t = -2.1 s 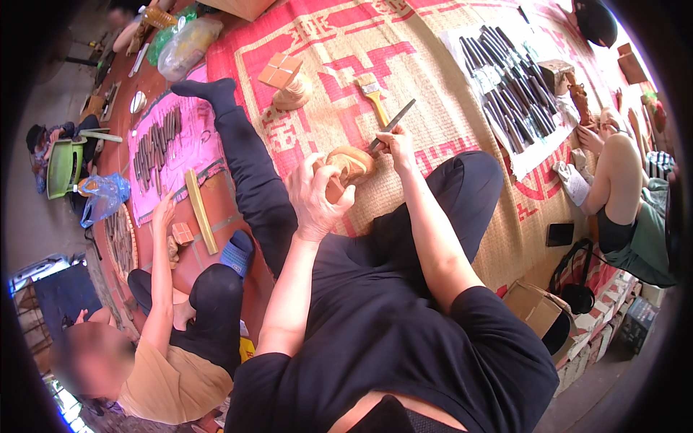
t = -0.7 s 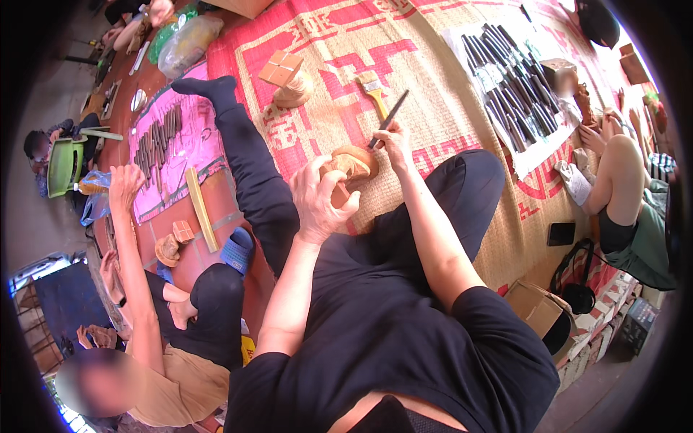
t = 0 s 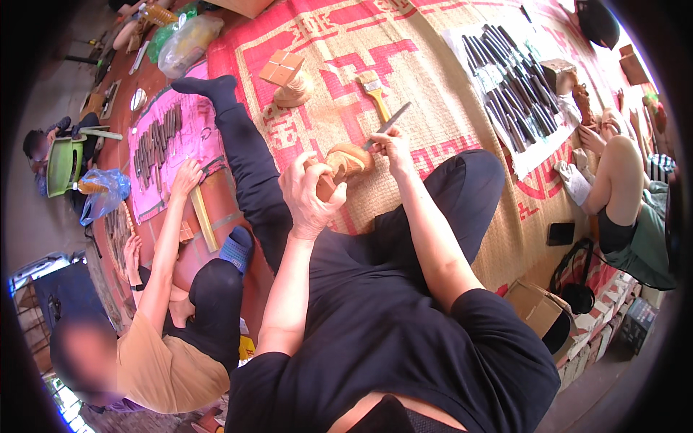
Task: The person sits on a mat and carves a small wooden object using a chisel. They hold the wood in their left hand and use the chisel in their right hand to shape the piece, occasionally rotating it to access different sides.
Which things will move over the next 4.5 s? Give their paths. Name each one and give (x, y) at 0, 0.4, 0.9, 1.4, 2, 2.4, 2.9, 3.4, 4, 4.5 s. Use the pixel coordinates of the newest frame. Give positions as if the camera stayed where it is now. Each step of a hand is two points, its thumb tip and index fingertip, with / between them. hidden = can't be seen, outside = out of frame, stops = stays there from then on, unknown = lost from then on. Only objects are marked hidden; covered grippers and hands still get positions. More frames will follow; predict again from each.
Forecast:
left hand: (340, 185)/(327, 172) (337, 184)/(325, 170) (335, 182)/(321, 170) (323, 179)/(309, 168) (323, 174)/(307, 164) (319, 171)/(303, 162) (318, 171)/(303, 162) unknown

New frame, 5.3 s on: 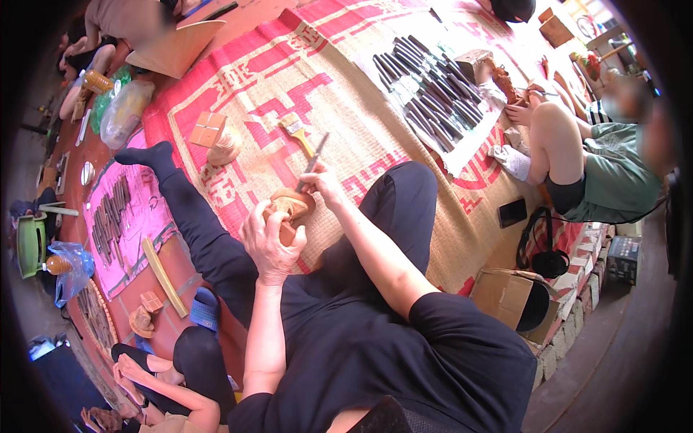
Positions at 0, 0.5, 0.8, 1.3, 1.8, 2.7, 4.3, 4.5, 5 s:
carved wooden figurine with round base: (289, 211) (288, 214) (288, 212) (287, 215) (292, 217) (283, 227) (268, 212) stops
flat dark metal chisel: (313, 161) (324, 158) (318, 159) (317, 158) (306, 162) (312, 168) (299, 164) (322, 159) (300, 160)
left hand: (297, 228)/(283, 216) (303, 232)/(288, 219) (307, 232)/(291, 219) (309, 234)/(294, 220) (313, 233)/(298, 217) (290, 249)/(242, 235) (275, 227)/(251, 211) (273, 234)/(248, 220) (274, 232)/(248, 218)
right hand: (303, 176)/(306, 173) (310, 169)/(314, 169) (307, 172)/(313, 173) (306, 170)/(311, 170) (302, 174)/(307, 174) (301, 181)/(304, 180) (286, 181)/(288, 179) (301, 169)/(302, 168) (289, 176)/(290, 174)

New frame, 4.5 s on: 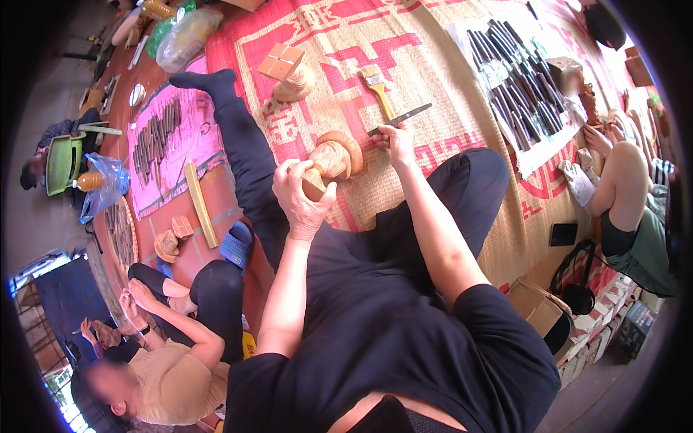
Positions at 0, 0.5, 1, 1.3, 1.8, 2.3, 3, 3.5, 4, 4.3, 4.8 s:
flat dark metal chisel: (400, 119) (377, 114) (373, 117) (373, 117) (372, 116) (393, 113) (390, 122) (401, 123) (391, 121) (398, 122) (389, 127)
right hand: (375, 124)/(376, 122) (361, 127)/(362, 125) (358, 128)/(361, 127) (358, 128)/(361, 127) (360, 128)/(363, 125) (372, 123)/(375, 120) (372, 128)/(374, 127) (380, 127)/(381, 125) (371, 129)/(375, 128) (376, 126)/(379, 126) (372, 135)/(377, 132)

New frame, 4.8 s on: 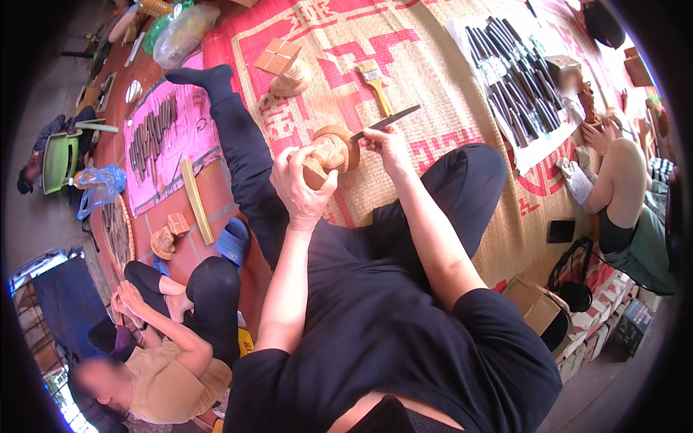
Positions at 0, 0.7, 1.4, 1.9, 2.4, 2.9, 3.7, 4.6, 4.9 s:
flat dark metal chisel: (386, 122) (392, 129) (392, 127) (382, 133) (398, 128) (387, 133) (399, 142) (387, 125) (391, 120)
right hand: (369, 130)/(373, 128) (375, 132)/(384, 132) (373, 129)/(380, 129) (369, 136)/(377, 135) (375, 131)/(383, 132) (375, 136)/(383, 137) (379, 142)/(387, 144) (372, 131)/(378, 131) (374, 125)/(378, 124)

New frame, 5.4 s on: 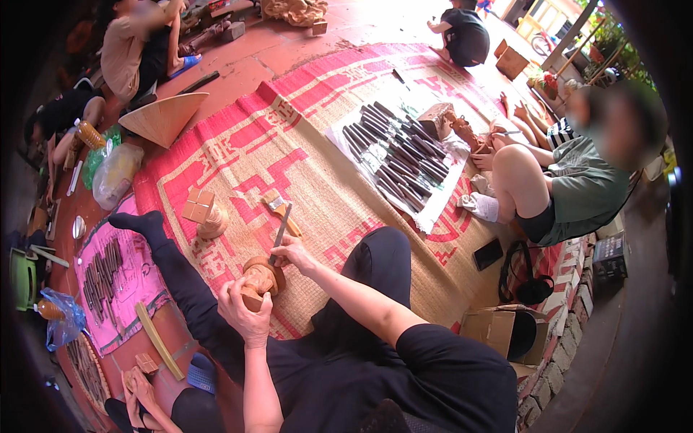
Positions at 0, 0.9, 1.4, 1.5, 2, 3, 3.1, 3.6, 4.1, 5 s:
flat dark metal chisel: (280, 233) (277, 233) (292, 224) (278, 230) (278, 233) (280, 231) (279, 232) (294, 225) (287, 227) (283, 232)

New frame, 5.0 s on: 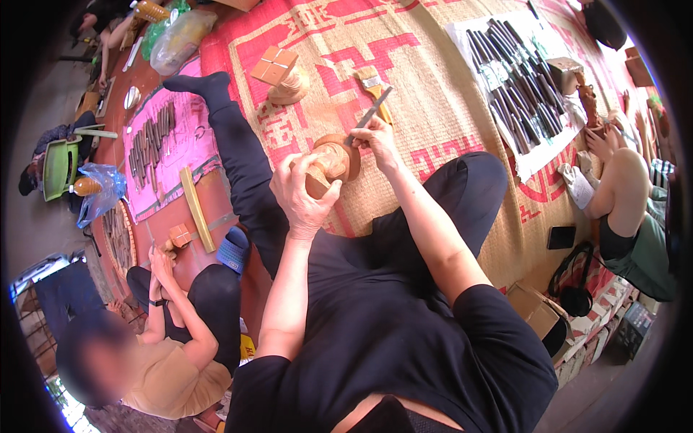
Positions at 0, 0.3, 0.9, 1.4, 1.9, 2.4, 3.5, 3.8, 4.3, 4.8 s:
flat dark metal chisel: (368, 116) (367, 116) (386, 114) (370, 115) (365, 117) (380, 113) (382, 125) (374, 129) (389, 128) (380, 130)
right hand: (355, 128)/(362, 129) (354, 129)/(362, 130) (365, 123)/(372, 123) (354, 127)/(362, 127) (350, 129)/(356, 128) (361, 125)/(367, 125) (366, 134)/(373, 133) (361, 137)/(367, 137) (370, 138)/(374, 136) (364, 140)/(369, 138)

